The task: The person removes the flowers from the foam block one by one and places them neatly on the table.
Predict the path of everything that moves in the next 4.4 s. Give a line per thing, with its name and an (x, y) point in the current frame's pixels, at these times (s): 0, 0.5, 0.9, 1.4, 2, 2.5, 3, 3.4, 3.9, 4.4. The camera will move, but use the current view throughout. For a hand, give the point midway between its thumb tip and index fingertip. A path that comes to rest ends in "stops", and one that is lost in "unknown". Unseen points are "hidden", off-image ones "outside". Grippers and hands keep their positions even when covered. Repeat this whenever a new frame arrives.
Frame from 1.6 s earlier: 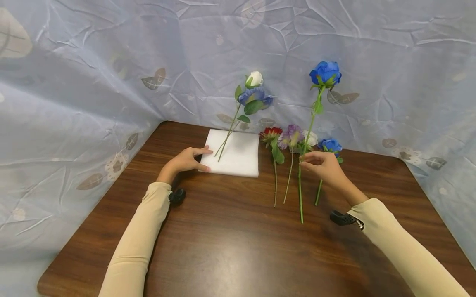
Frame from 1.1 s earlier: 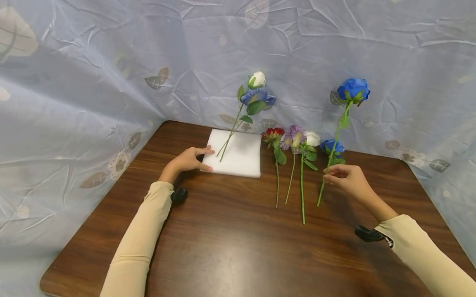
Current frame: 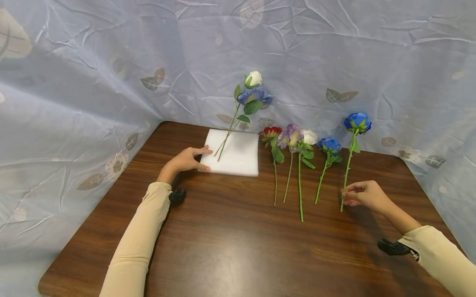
large blue rose: (353, 143) (350, 156) (348, 160) (343, 161) (331, 159) stops
right hand: (341, 193) (347, 200) (350, 204) (349, 205) (340, 204) (331, 201) (329, 200) (329, 199) (330, 198) (328, 190)

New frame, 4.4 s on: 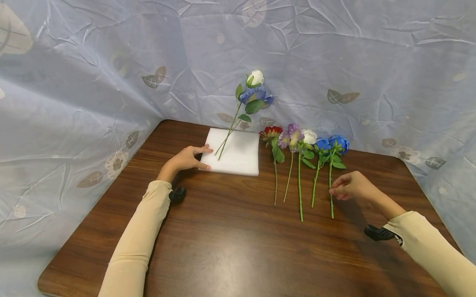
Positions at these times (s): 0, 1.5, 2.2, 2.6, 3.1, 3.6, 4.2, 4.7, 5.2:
white rosebud with broad leaves: (240, 104) (240, 104) (240, 104) (240, 104) (239, 105) (234, 101) (219, 99) stops
right hand: (328, 191) (234, 151) (227, 147) (223, 148) (222, 148) (220, 148) stops

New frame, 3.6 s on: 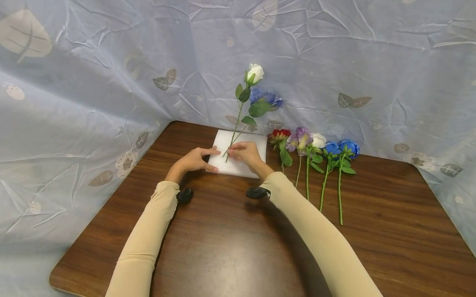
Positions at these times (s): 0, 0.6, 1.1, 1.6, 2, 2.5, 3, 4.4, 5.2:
white rosebud with broad leaves: (242, 103) (228, 101) (228, 101) (228, 99) (228, 97) (225, 102) (230, 108) (290, 123) (340, 130)
right hand: (228, 150) (225, 151) (225, 151) (224, 150) (224, 149) (229, 154) (241, 161) (293, 177) (335, 183)

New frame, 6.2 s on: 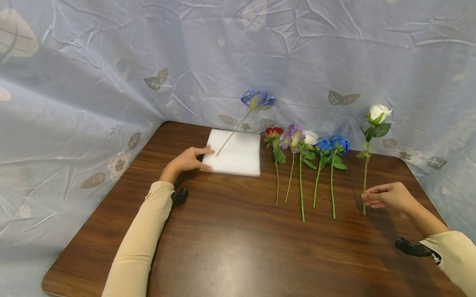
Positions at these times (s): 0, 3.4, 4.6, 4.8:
white rosebud with broad leaves: (369, 145) hidden (348, 172) (348, 171)

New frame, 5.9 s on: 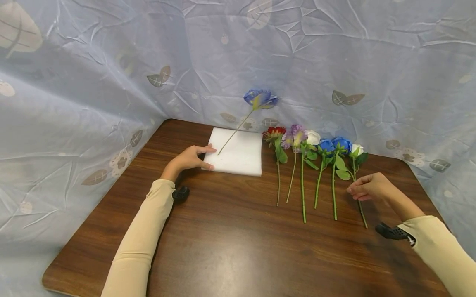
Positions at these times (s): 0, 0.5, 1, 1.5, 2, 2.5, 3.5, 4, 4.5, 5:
pale blue ruffled flower: (249, 115) (249, 115) (249, 115) (249, 115) (249, 115) (249, 115) (247, 113) (243, 111) (240, 110) (247, 113)
right hand: (345, 190) (314, 167) (278, 153) (251, 147) (239, 140) (230, 143) (223, 147) stops

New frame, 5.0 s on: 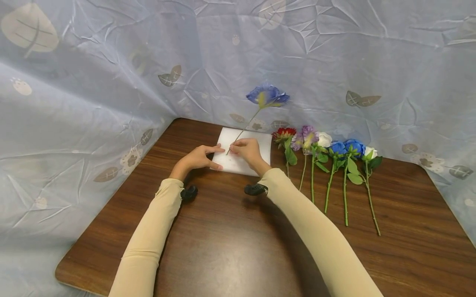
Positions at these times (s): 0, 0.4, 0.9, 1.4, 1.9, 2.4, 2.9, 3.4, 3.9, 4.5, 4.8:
pale blue ruffled flower: (257, 113) (258, 111) (256, 108) (254, 108) (257, 112) (266, 121) (285, 128) (306, 131) (338, 135) (369, 147) (382, 151)
right hand: (230, 147) (232, 145) (235, 147) (241, 152) (252, 159) (267, 167) (287, 173) (308, 178) (333, 183) (362, 194) (374, 199)

